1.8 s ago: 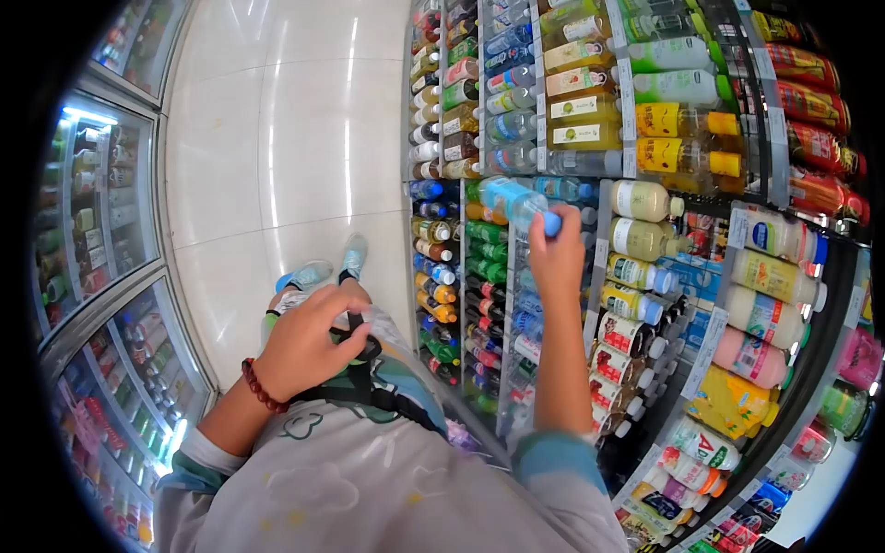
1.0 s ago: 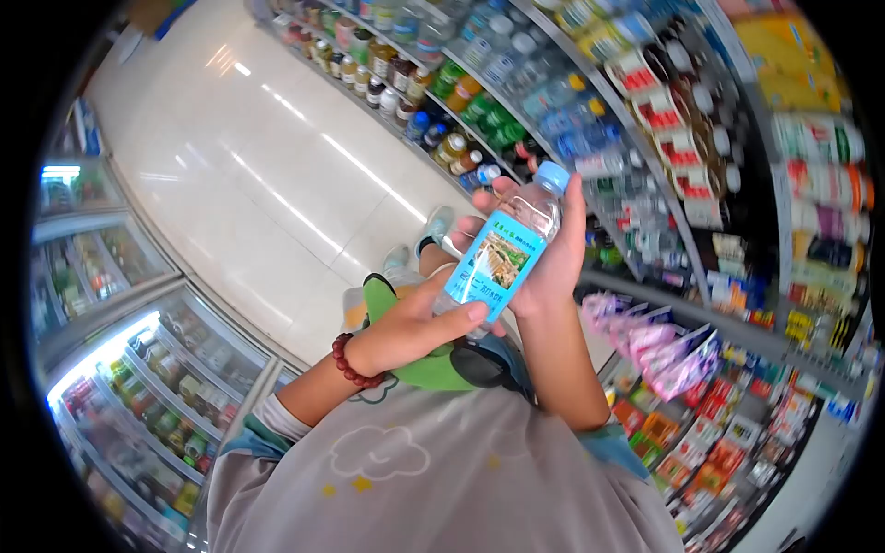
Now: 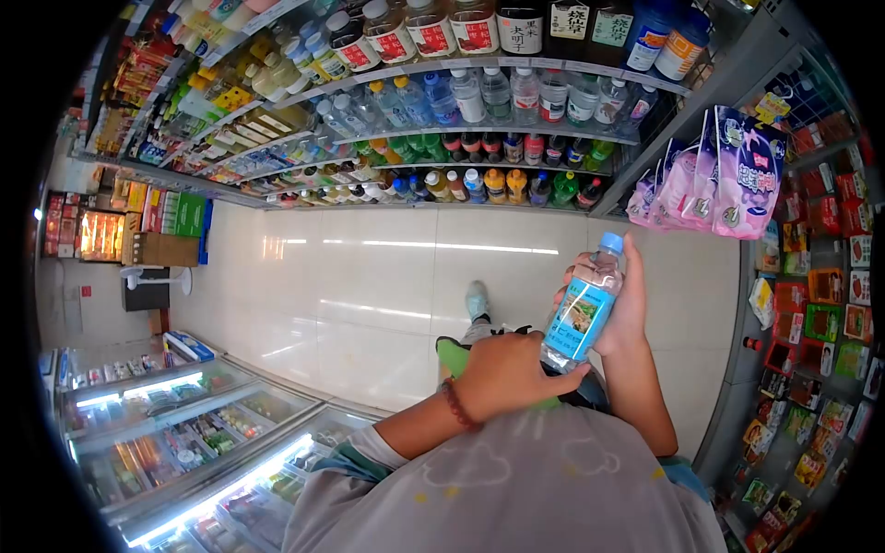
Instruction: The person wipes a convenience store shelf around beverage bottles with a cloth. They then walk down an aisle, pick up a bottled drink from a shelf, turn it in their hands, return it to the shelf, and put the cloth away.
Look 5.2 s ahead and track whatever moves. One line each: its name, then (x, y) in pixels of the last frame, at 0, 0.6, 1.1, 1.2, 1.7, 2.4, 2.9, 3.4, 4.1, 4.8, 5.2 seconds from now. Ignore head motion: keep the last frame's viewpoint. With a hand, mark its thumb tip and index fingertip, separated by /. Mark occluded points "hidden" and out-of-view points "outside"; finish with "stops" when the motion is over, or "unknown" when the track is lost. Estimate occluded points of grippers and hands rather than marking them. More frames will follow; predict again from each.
clear water bottle with blue label and cap: (582, 308) (558, 325) (514, 319) (518, 317) (517, 313) (505, 320) (507, 317) (512, 312) (531, 313) (554, 347) (551, 354)
green and black cloth: (463, 362) (470, 373) (432, 376) (435, 380) (466, 389) (467, 394) (467, 395) (477, 396) (486, 394) (484, 391) (438, 351)
left hand: (582, 376)/(539, 358) (542, 383)/(536, 376) (487, 379)/(490, 368) (489, 372)/(494, 345) (517, 359)/(508, 335) (498, 351)/(512, 341) (498, 357)/(507, 339) (515, 370)/(501, 324) (508, 370)/(497, 306) (516, 400)/(511, 335) (521, 407)/(510, 365)
right hand: (630, 238)/(585, 260) (614, 269)/(568, 270) (579, 260)/(527, 268) (581, 255)/(525, 264) (567, 258)/(517, 264) (525, 296)/(507, 278) (535, 293)/(511, 280) (546, 289)/(519, 275) (579, 291)/(539, 270) (592, 305)/(559, 305) (597, 305)/(556, 327)

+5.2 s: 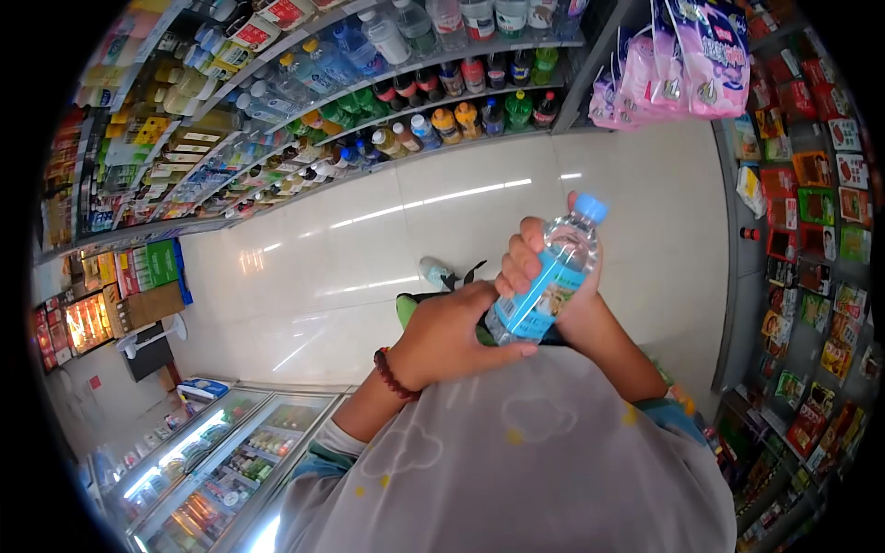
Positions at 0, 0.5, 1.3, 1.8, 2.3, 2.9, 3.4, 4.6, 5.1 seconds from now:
clear water bottle with blue label and cap: (545, 278) (500, 270) (348, 302) (273, 302) (237, 158) (244, 133) (247, 127) stops
green and black cloth: (412, 310) (420, 316) (301, 363) (269, 370) (407, 391) hidden hidden hidden (350, 356)
left hand: (526, 350)/(500, 304) (475, 329)/(451, 282) (296, 331)/(282, 301) (243, 334)/(258, 323) (385, 386)/(392, 389) (455, 359)/(464, 358) (443, 352)/(452, 351) (421, 365)/(430, 364) (333, 347)/(341, 347)
right hand: (583, 208)/(541, 244) (582, 180)/(517, 207) (350, 252)/(357, 264) (233, 298)/(243, 284) (213, 168)/(217, 150) (230, 143)/(225, 130) (229, 134)/(224, 122) (311, 160)/(302, 157) (487, 240)/(479, 225)

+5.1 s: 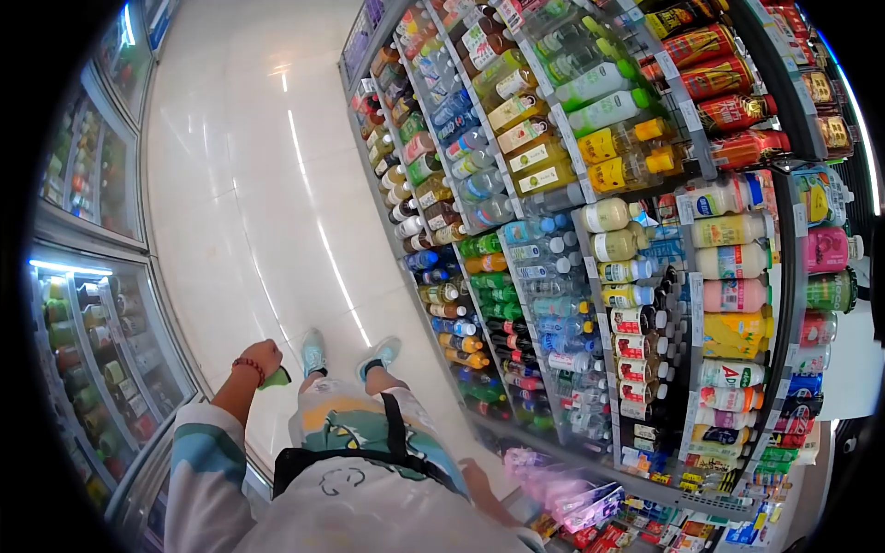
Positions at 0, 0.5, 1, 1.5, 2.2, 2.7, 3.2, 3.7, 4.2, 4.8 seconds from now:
green and black cloth: (275, 376) (278, 411) (252, 426) (279, 414) (346, 406) (373, 437) (462, 474) (498, 483) (501, 490) (495, 489)
left hand: (277, 352)/(273, 353) (280, 387)/(274, 388) (249, 404)/(246, 406) (280, 389)/(278, 391) (374, 385)/(376, 376) (430, 433)/(428, 423) (494, 450)/(494, 439) (524, 462)/(522, 455) (520, 472)/(520, 466) (515, 470)/(516, 463)
right hand: (456, 473)/(460, 463) (449, 479)/(457, 476) (448, 455)/(454, 454) (447, 453)/(455, 455) (438, 416)/(440, 416) (433, 432)/(426, 424) (503, 456)/(487, 445) (534, 470)/(516, 460) (535, 475)/(512, 469) (521, 472)/(502, 463)

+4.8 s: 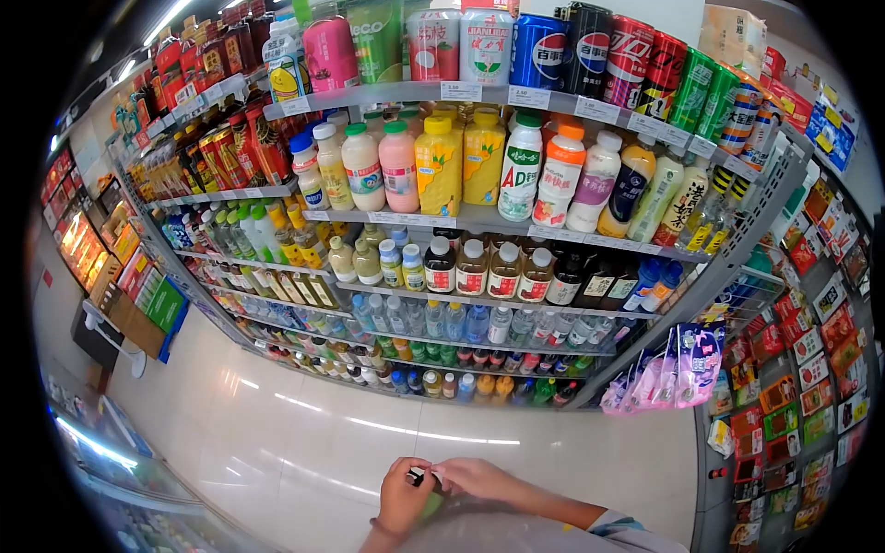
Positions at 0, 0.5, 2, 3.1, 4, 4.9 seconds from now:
green and black cloth: (429, 498) (426, 498) (430, 500) (427, 506) (473, 514) (538, 507)
left hand: (431, 473)/(427, 468) (427, 470)/(422, 467) (427, 469)/(425, 466) (420, 467)/(431, 470) (467, 474)/(475, 481) (542, 483)/(538, 480)
right hand: (439, 471)/(432, 474) (439, 469)/(428, 470) (440, 470)/(429, 468) (440, 488)/(428, 469) (497, 487)/(483, 480) (572, 476)/(556, 480)

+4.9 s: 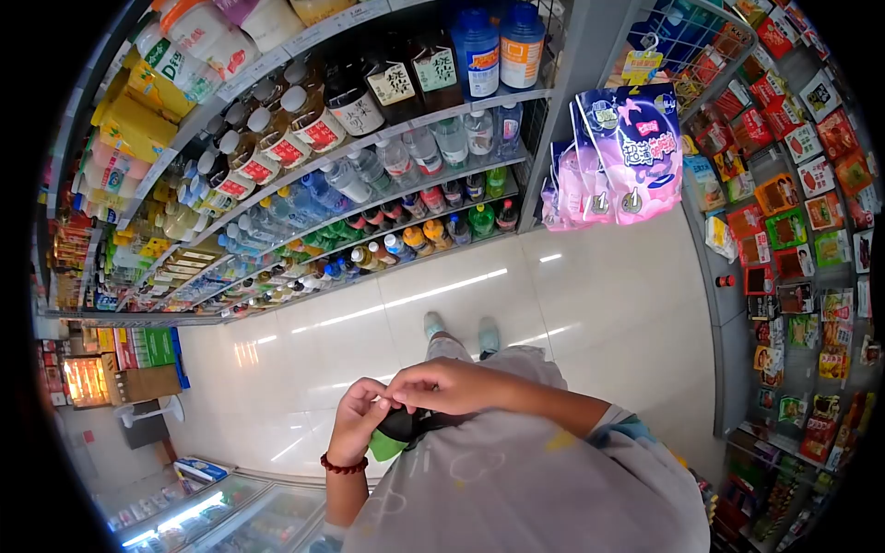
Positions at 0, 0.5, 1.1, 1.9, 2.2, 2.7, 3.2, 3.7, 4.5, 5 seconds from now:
green and black cloth: (390, 435) (395, 441) (391, 441) (388, 429) (380, 423) (370, 392) (380, 369) stops
left hand: (386, 401)/(387, 394) (404, 418)/(402, 409) (412, 416)/(406, 406) (392, 391)/(392, 392) (378, 388)/(380, 393) (367, 365)/(372, 376) (385, 352)/(393, 363) (392, 352)/(391, 357) stops
right hand: (399, 399)/(393, 399) (405, 407)/(411, 409) (406, 413)/(424, 410) (401, 389)/(398, 399) (384, 387)/(384, 395) (370, 368)/(375, 373) (388, 360)/(394, 365) (399, 354)/(406, 360) (411, 350)/(418, 357) (411, 347)/(417, 356)

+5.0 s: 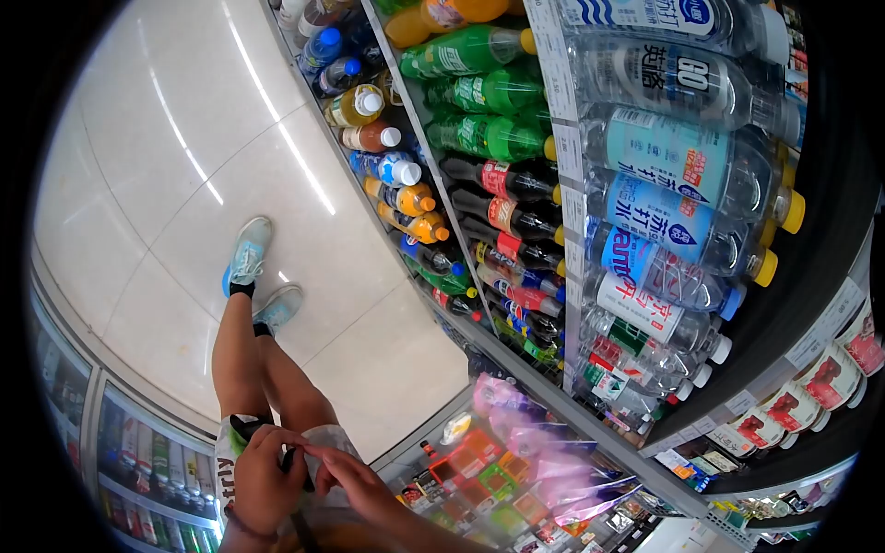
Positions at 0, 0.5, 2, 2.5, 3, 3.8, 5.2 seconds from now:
green and black cloth: (246, 435) (235, 428) (240, 421) (237, 413) (235, 411) (235, 408) (251, 484)
left hand: (300, 453)/(299, 445) (294, 448)/(290, 443) (302, 444)/(299, 439) (298, 439)/(303, 435) (290, 436)/(295, 434) (271, 423)/(281, 419) (255, 435)/(268, 413)
right hand: (329, 456)/(305, 447) (326, 454)/(303, 443) (323, 444)/(305, 442) (319, 443)/(305, 442) (319, 436)/(303, 455) (312, 432)/(282, 425) (289, 444)/(275, 434)

